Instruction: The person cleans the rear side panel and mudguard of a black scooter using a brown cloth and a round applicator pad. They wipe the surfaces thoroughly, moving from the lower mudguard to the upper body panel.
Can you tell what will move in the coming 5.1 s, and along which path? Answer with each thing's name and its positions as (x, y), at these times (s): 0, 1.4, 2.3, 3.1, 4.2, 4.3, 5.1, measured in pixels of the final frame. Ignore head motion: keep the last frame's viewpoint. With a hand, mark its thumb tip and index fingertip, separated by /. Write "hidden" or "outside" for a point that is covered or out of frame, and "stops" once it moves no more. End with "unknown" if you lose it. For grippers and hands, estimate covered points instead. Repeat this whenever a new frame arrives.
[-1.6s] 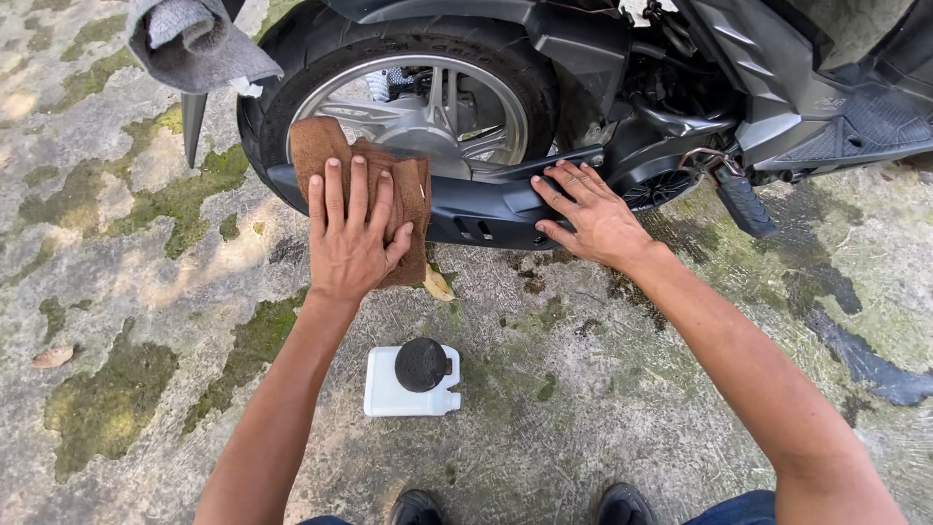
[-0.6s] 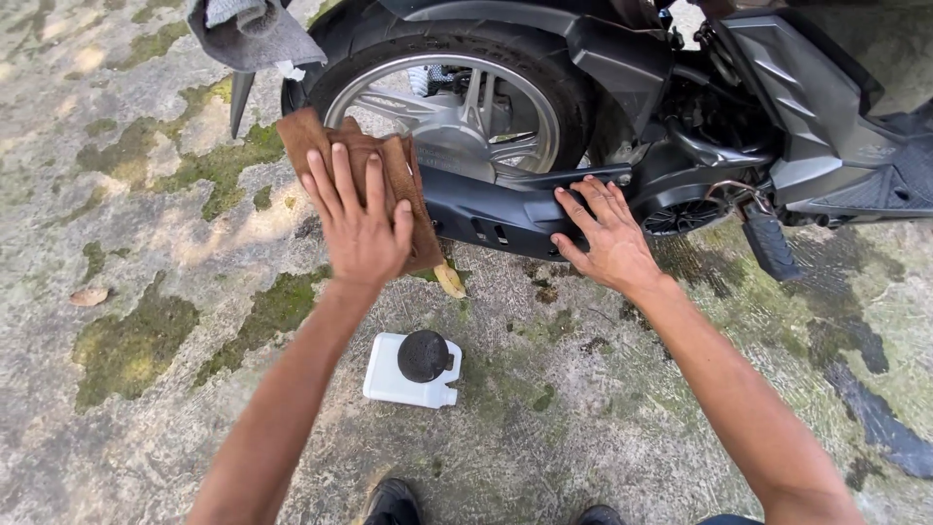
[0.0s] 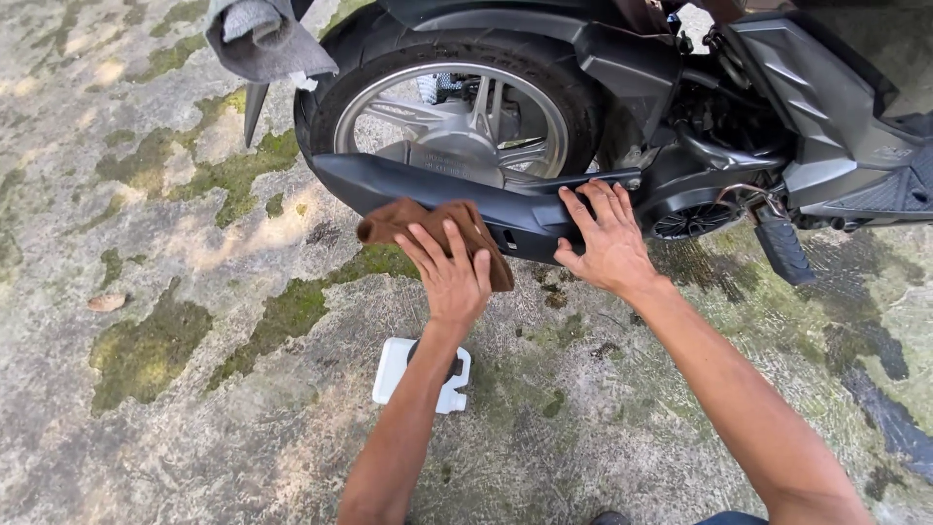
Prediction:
brown cloth: (442, 236) (393, 194) (383, 193) (496, 259) (568, 220) (570, 224) (529, 219)
left hand: (486, 250)/(451, 219) (442, 195)/(415, 159) (408, 188)/(353, 164) (544, 267)/(522, 243) (607, 265)/(626, 214) (608, 270)/(625, 224) (578, 243)/(576, 197)
right hand: (562, 239)/(561, 188) (565, 244)/(564, 191) (574, 241)/(573, 195) (608, 260)/(575, 209) (652, 250)/(643, 204) (657, 251)/(649, 206) (652, 237)/(639, 199)

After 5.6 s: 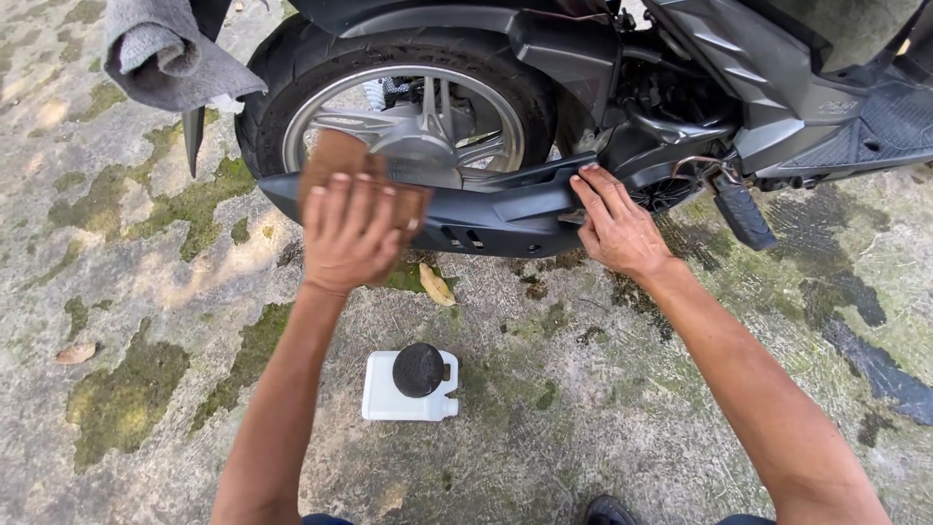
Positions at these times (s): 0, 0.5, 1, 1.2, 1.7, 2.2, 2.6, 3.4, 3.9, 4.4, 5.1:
brown cloth: (357, 193) (362, 198) (519, 256) (510, 256) (553, 226) (516, 240) (503, 242) (553, 199) (578, 187) (467, 213) (511, 214)
left hand: (398, 228)/(391, 184) (406, 211)/(401, 183) (499, 217)/(507, 168) (491, 210)/(496, 160) (525, 224)/(522, 209) (509, 201)/(459, 169) (501, 228)/(491, 190) (548, 249)/(531, 215) (426, 197)/(415, 175) (414, 227)/(396, 169) (416, 243)/(390, 170)
right hand: (592, 211)/(572, 174) (555, 224)/(529, 192) (506, 250)/(497, 191) (476, 254)/(476, 232) (607, 173)/(595, 160) (537, 232)/(534, 180) (502, 222)/(507, 218) (572, 174)/(559, 165) (591, 197)/(562, 157) (436, 251)/(410, 198) (476, 236)/(488, 199)

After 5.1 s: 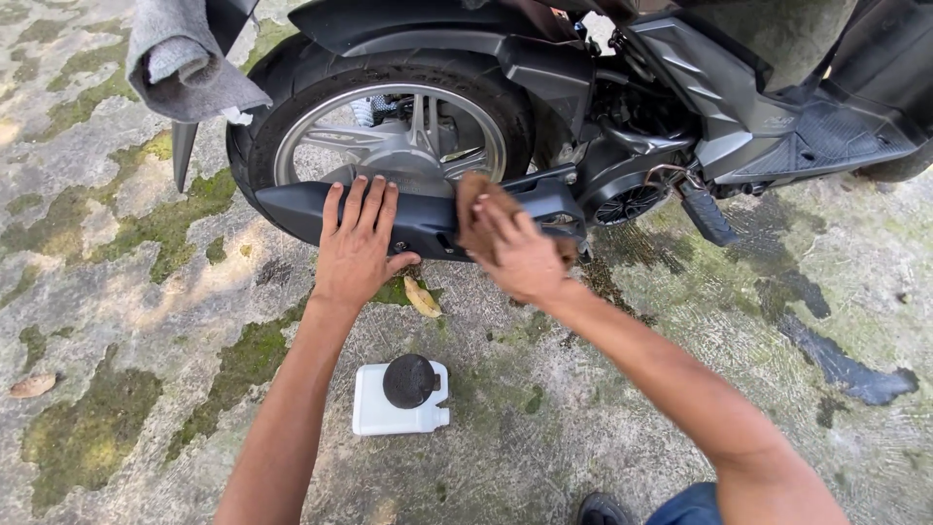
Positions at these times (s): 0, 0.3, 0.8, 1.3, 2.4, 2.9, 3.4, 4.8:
brown cloth: (503, 226) (414, 226) (531, 222) (521, 217) (514, 303) (461, 259) (453, 228) (510, 230)
left hand: (414, 256)/(389, 186) (375, 256)/(349, 192) (387, 227)/(362, 185) (421, 243)/(404, 199) (423, 237)/(415, 200) (424, 238)/(415, 199) (392, 236)/(397, 203) (339, 212)/(332, 178)
right hand: (471, 248)/(480, 212) (388, 261)/(375, 204) (495, 245)/(508, 210) (494, 243)/(506, 215) (526, 278)/(540, 262) (441, 290)/(450, 258) (412, 259)/(414, 216) (468, 252)/(467, 212)

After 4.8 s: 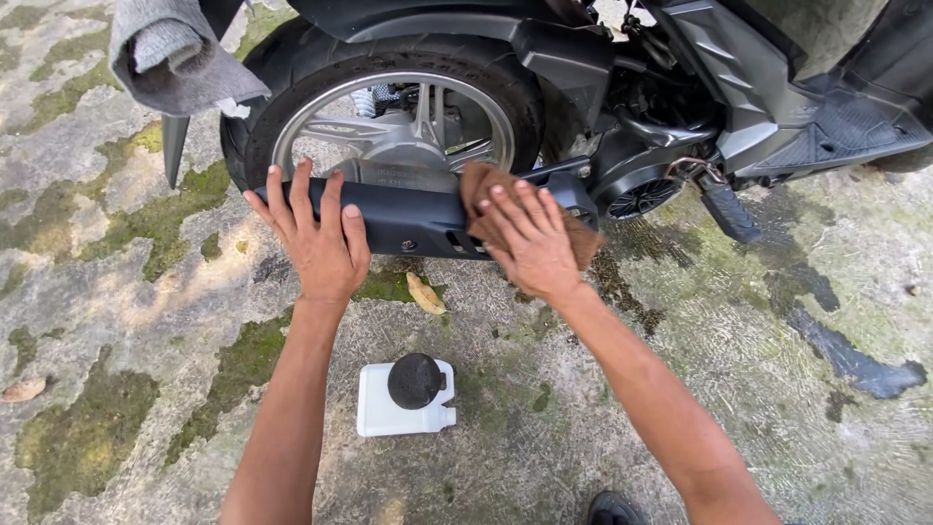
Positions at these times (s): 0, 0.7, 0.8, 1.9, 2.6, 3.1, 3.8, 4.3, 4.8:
brown cloth: (522, 219) (450, 233) (429, 223) (502, 194) (516, 198) (517, 226) stops
round black applicator pad: (414, 381) (414, 381) (414, 381) (414, 381) (414, 381) (425, 375) (444, 324) (566, 188) (837, 20)
left hand: (354, 203)/(344, 167) (356, 197)/(348, 167) (349, 196)/(343, 164) (497, 226)/(479, 163) (478, 263)/(479, 225) (412, 383)/(398, 365) (427, 310)/(435, 312) (494, 168)/(506, 158) (538, 196)/(521, 169)
right hand: (483, 243)/(482, 202) (406, 258)/(401, 213) (405, 249)/(398, 213) (510, 232)/(522, 164) (493, 272)/(479, 231) (445, 354)/(456, 358) (457, 322)/(450, 306) (584, 177)/(560, 161) (744, 85)/(812, 23)

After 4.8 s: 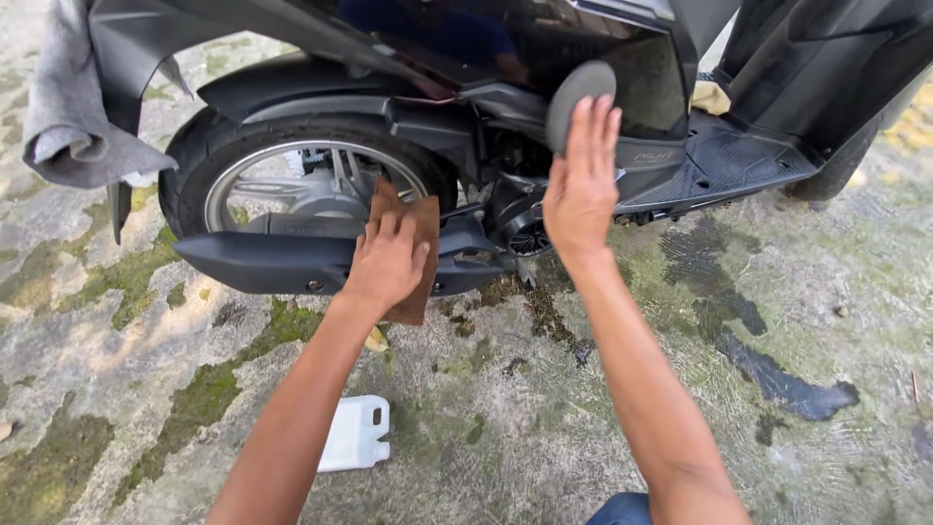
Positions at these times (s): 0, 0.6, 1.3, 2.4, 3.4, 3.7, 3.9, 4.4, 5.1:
round black applicator pad: (582, 106) (570, 148) (547, 157) (596, 132) (653, 156) (607, 136) (652, 157) (642, 173) (654, 177)
left hand: (421, 246)/(407, 222) (436, 246)/(422, 230) (459, 258)/(444, 211) (480, 124)/(482, 67) (453, 133)/(482, 74) (449, 136)/(483, 76) (452, 135)/(484, 77) (458, 139)/(485, 78) (461, 147)/(485, 80)
right hand: (565, 148)/(585, 104) (562, 175)/(563, 142) (574, 196)/(548, 170) (573, 164)/(561, 136) (614, 195)/(618, 162) (578, 171)/(566, 149) (624, 192)/(622, 163) (614, 208)/(606, 180) (621, 200)/(619, 177)

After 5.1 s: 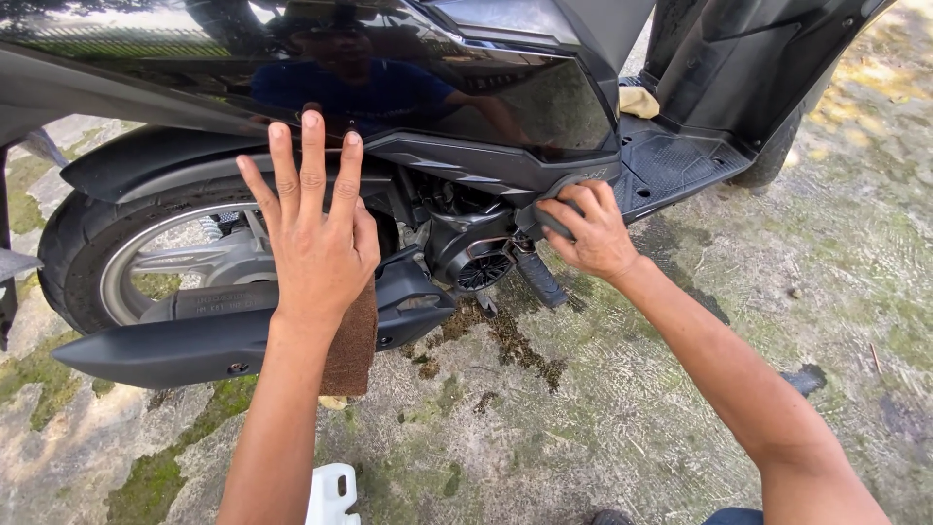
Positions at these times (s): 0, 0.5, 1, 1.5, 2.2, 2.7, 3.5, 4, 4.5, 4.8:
round black applicator pad: (566, 209) (563, 216) (569, 201) (558, 180) (585, 200) (589, 204) (621, 178) (594, 149) (629, 138) (582, 83)
left hand: (354, 201)/(358, 133) (364, 203)/(367, 136) (424, 212)/(437, 159) (500, 222)/(526, 172) (522, 236)/(547, 191) (529, 239)/(554, 195) (526, 241)/(552, 197) (512, 221)/(530, 173) (490, 212)/(507, 164) (487, 213)/(487, 156)
right hand: (547, 223)/(540, 201) (573, 238)/(547, 230) (551, 230)/(552, 201) (536, 212)/(544, 176) (570, 213)/(572, 204) (579, 220)/(579, 212) (614, 194)/(616, 172) (575, 165)/(588, 136) (631, 140)/(646, 106) (562, 109)/(596, 52)

